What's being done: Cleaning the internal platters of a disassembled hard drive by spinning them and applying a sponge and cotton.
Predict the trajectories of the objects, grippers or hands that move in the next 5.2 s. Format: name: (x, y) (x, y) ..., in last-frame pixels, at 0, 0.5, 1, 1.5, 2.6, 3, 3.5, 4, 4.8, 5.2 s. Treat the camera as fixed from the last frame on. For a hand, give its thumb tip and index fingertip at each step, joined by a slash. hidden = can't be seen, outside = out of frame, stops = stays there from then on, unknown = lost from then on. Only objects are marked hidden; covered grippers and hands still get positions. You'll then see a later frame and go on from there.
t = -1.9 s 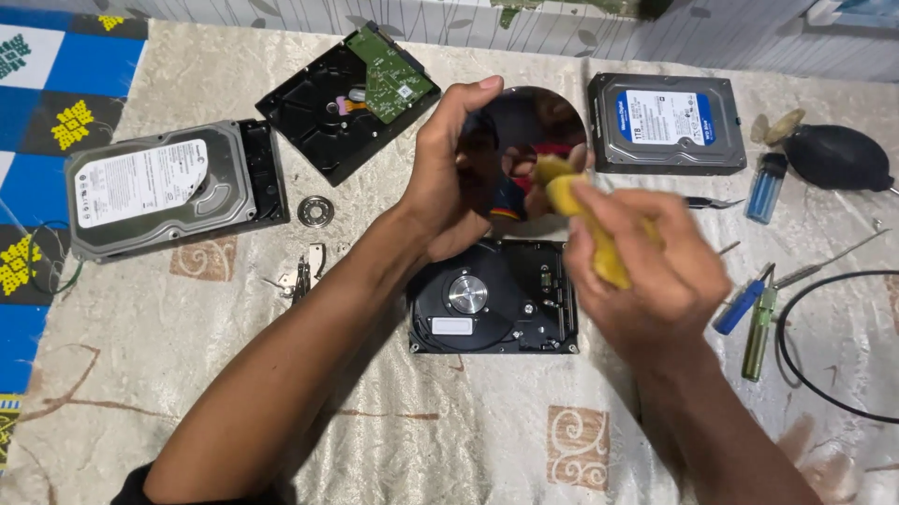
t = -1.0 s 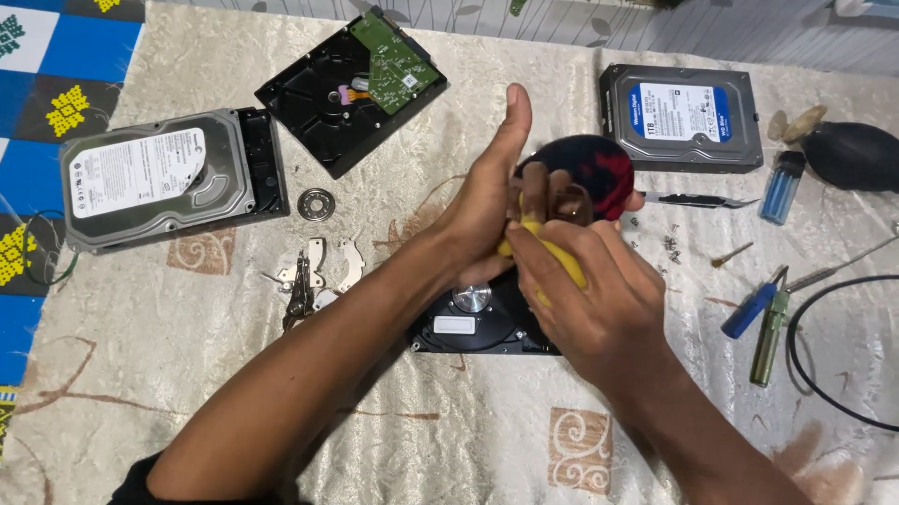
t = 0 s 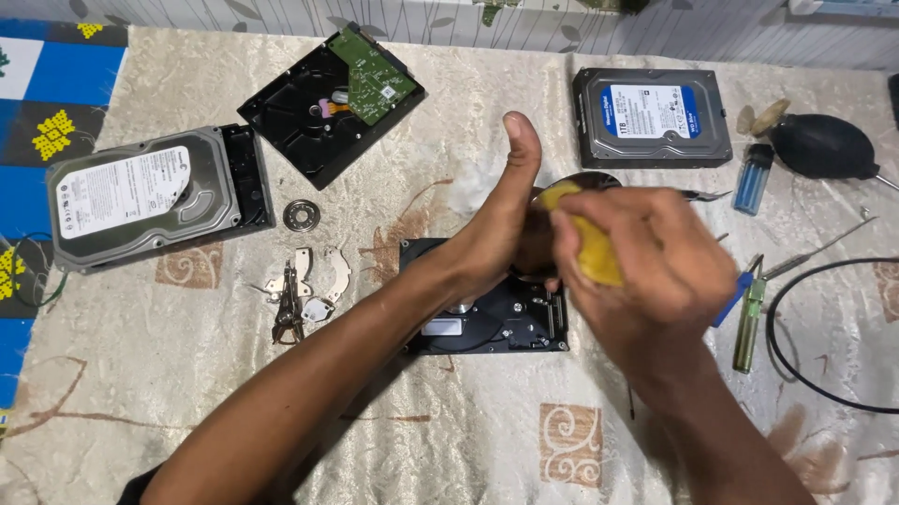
mirror-like hard drive platter: (565, 213) (571, 213) (560, 218) (542, 203) (511, 160) (527, 172) (530, 173) (513, 168) (566, 205) (550, 184)
yellow sponge: (590, 241) (586, 248) (601, 228) (615, 216) (625, 230) (610, 231) (626, 225) (579, 248) (563, 250) (627, 205)
left hand: (506, 123)/(548, 155) (513, 126)/(573, 254) (517, 120)/(598, 231) (537, 110)/(581, 184) (492, 80)/(559, 125) (505, 93)/(552, 146) (504, 92)/(566, 134) (490, 89)/(565, 135) (513, 110)/(569, 216) (503, 62)/(529, 184)
right hand: (562, 203)/(576, 198) (563, 199)/(576, 198) (565, 186)/(583, 182) (592, 183)/(605, 178) (599, 198)/(612, 189) (578, 203)/(589, 190) (598, 191)/(615, 174) (558, 229)/(569, 202) (522, 216)/(523, 210) (597, 169)/(616, 159)

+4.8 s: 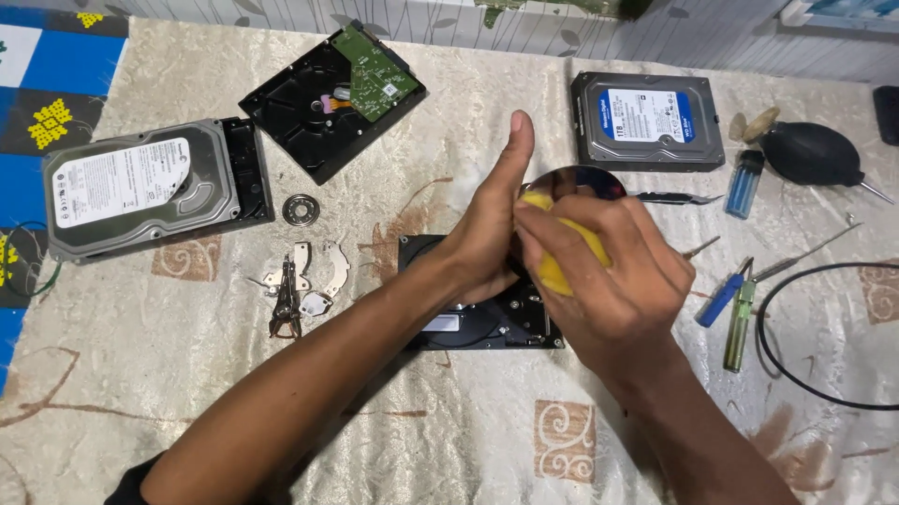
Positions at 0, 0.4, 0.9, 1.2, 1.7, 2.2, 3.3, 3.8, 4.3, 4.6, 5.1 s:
mirror-like hard drive platter: (567, 203) (553, 182) (451, 81) (474, 91) (455, 57) (384, 135) (461, 290) stops
yellow sponge: (563, 247) (626, 204) (647, 216) (651, 223) (637, 206) (642, 213) (611, 232) (601, 232) stops
left hand: (518, 109)/(569, 215) (510, 61)/(532, 182) (356, 1)/(427, 18) outside/(512, 41) outside/(506, 18) (352, 97)/(464, 82) (481, 361)/(504, 241) (481, 363)/(505, 243) (480, 366)/(505, 249) stops
right hand: (524, 214)/(526, 207) (598, 168)/(616, 159) (617, 194)/(628, 167) (622, 206)/(629, 168) (609, 187)/(617, 156) (624, 210)/(630, 168) (589, 220)/(592, 181) (581, 224)/(587, 189) stops

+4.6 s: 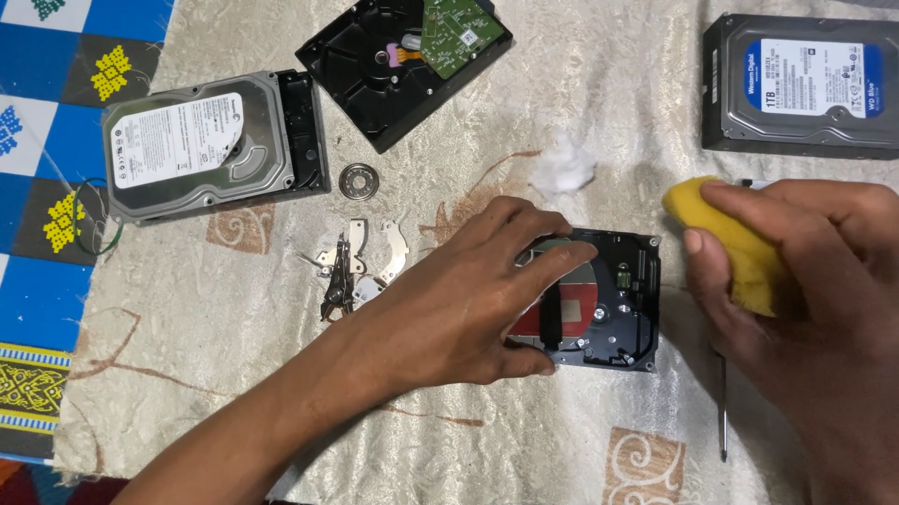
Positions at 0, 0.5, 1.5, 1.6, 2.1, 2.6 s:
yellow sponge: (732, 244) (731, 245) (721, 284) (713, 287) (658, 330) (647, 335)
left hand: (545, 378)/(592, 249) (539, 378)/(586, 251) (539, 385)/(589, 250) (541, 382)/(587, 247) (499, 357)/(532, 214) (500, 357)/(530, 220)
right hand: (702, 227)/(718, 179) (697, 231)/(715, 185) (681, 259)/(681, 243) (673, 268)/(663, 251) (587, 341)/(613, 264) (582, 341)/(611, 267)

